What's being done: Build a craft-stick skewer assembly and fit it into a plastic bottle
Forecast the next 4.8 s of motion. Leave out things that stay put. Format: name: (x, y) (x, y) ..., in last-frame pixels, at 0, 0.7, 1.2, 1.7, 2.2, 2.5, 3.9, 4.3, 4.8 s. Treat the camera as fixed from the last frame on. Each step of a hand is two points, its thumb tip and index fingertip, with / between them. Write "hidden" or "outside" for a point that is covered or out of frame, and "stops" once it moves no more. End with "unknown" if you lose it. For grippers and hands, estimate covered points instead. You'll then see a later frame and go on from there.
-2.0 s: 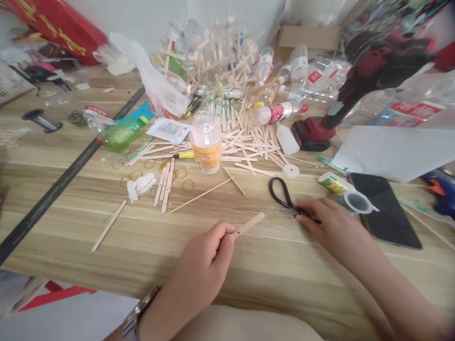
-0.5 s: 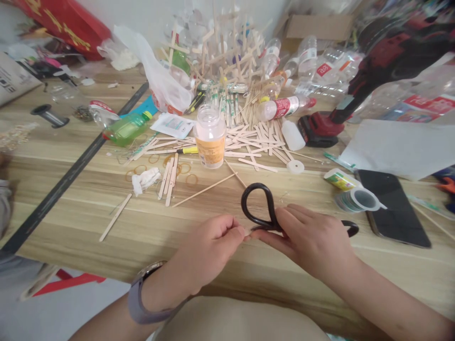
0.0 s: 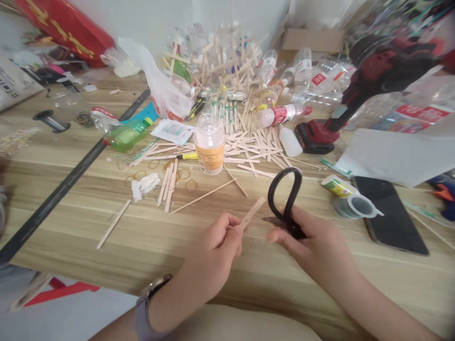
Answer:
black-handled scissors: (288, 218) (283, 236) (281, 243) (274, 229) (273, 230) (275, 234) (280, 234) (304, 229) (298, 206)
wooden craft stick with a hole: (245, 223) (256, 235) (254, 262) (243, 236) (242, 240) (243, 242) (246, 246) (248, 245) (242, 235)
left hand: (243, 225)/(242, 239) (237, 207)/(229, 235) (242, 259)/(225, 284) (231, 231)/(215, 256) (232, 235)/(214, 261) (235, 238)/(217, 265) (239, 242)/(219, 273) (236, 244)/(218, 283) (239, 239)/(244, 249)
right hand: (263, 224)/(276, 227) (263, 258)/(277, 261) (276, 262)/(282, 268) (253, 235)/(275, 239) (251, 241)/(277, 243) (251, 242)/(279, 245) (254, 246)/(282, 250) (279, 237)/(293, 242) (304, 207)/(301, 200)

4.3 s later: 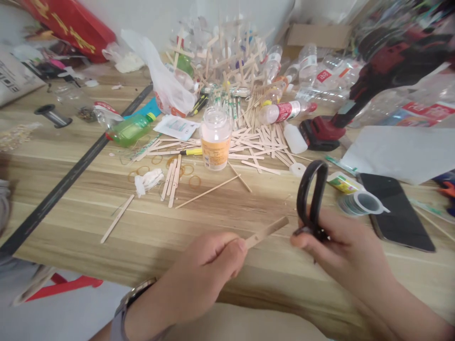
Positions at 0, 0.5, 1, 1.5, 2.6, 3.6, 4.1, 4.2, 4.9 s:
black-handled scissors: (311, 224) (303, 202) (313, 208) stops
wooden craft stick with a hole: (257, 238) (250, 229) (255, 228) (282, 219) (260, 227) (256, 239) (259, 245) (257, 246) (258, 249)
bamboo skewer with a craft-stick crosspiece: (210, 190) (210, 190) (210, 190) (194, 200) (253, 243) (250, 255) (251, 260) (253, 262) (256, 268)
left hand: (244, 238)/(227, 275) (247, 233)/(251, 243) (250, 231)/(255, 245) (229, 182)/(229, 187) (245, 249)/(253, 265) (244, 260)/(254, 278) (240, 268)/(252, 273) (248, 266)/(255, 285) (256, 264)/(258, 286)
right hand: (290, 230)/(302, 236) (312, 202)/(307, 195) (273, 221)/(260, 220) (288, 224)/(285, 232) (274, 244)/(254, 236) (278, 271)/(258, 245) (290, 280)/(260, 257) (289, 278)/(260, 261) (299, 288)/(265, 261)

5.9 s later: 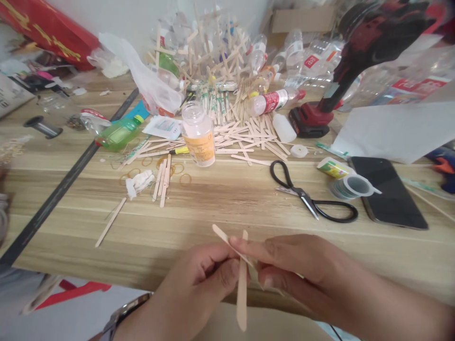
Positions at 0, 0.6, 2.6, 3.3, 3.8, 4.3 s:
wooden craft stick with a hole: (238, 251) (247, 279) (258, 286) (254, 272) (249, 240) (251, 231)
bamboo skewer with a craft-stick crosspiece: (242, 275) (248, 290) (263, 297) (260, 292) (204, 295) (245, 234)
left hand: (250, 260)/(252, 288) (256, 279)/(245, 317) (281, 294)/(264, 324) (277, 279)/(260, 318) (255, 248)/(252, 271) (242, 220)/(242, 241)
right hand: (258, 275)/(221, 245) (251, 273)/(271, 312) (247, 285)/(277, 316) (246, 286)/(269, 317) (260, 239)/(254, 250) (256, 226)/(256, 241)

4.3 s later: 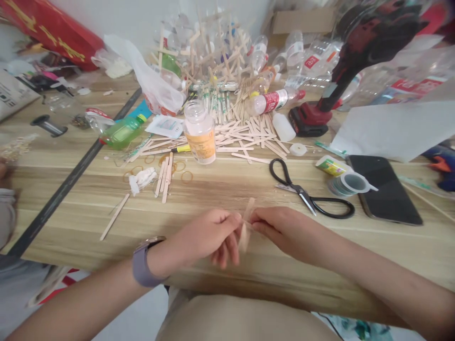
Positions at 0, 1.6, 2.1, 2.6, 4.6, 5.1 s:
wooden craft stick with a hole: (250, 225) (245, 213) (245, 211) (243, 217) hidden hidden
bamboo skewer with a craft-stick crosspiece: (244, 227) (259, 207) (273, 227) (258, 203) (255, 220) (260, 229)
left hand: (241, 214)/(241, 234) (236, 214)/(247, 219) (235, 216)/(248, 219) (236, 217)/(249, 224) (236, 214)/(237, 219) (235, 213)/(237, 219)
right hand: (255, 220)/(255, 235) (257, 215)/(249, 222) (258, 215)/(250, 224) (253, 217)/(248, 226) unknown

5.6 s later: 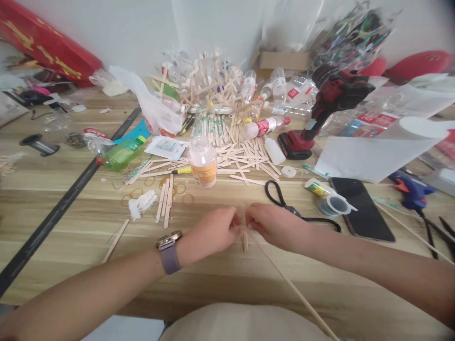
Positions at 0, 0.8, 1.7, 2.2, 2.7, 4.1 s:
wooden craft stick with a hole: (245, 228) (252, 222) (264, 240) (270, 251) (274, 257) (263, 235)
bamboo skewer with a craft-stick crosspiece: (281, 274) (253, 217) (260, 247) (261, 253) (270, 220) (255, 202)
left hand: (239, 227)/(239, 229) (264, 259)/(256, 238) (252, 235)/(252, 263) (258, 240)/(254, 268) (265, 258)/(270, 272) (254, 238)/(255, 244)
right hand: (254, 223)/(251, 229) (255, 225)/(259, 249) (268, 243)/(260, 255) (278, 254)/(269, 250) (289, 266)/(283, 267) (277, 239)/(262, 243)

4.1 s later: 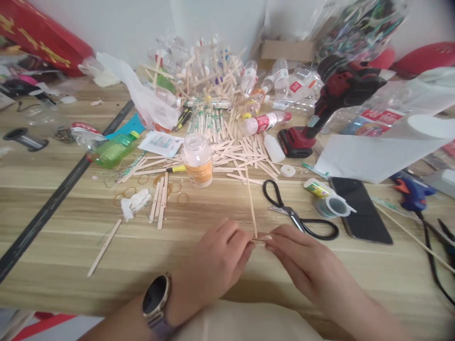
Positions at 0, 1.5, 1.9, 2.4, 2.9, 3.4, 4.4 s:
wooden craft stick with a hole: (259, 241) hidden hidden hidden (247, 248) (248, 221) (254, 215)
bamboo skewer with a craft-stick crosspiece: (252, 206) (275, 258) (259, 254) (258, 239) (191, 268) (178, 272) (241, 239)
left hand: (249, 244)/(251, 250) (244, 241)/(246, 246) (242, 242)/(243, 244) (248, 249)/(246, 251) (233, 233)/(236, 238) (230, 237)/(231, 240) (240, 252)/(245, 239)
right hand: (274, 246)/(258, 249) (257, 241)/(255, 247) (257, 244)/(255, 248) (253, 242)/(253, 250) (247, 248)/(244, 247) (251, 223)/(261, 234) (261, 225)/(249, 230)

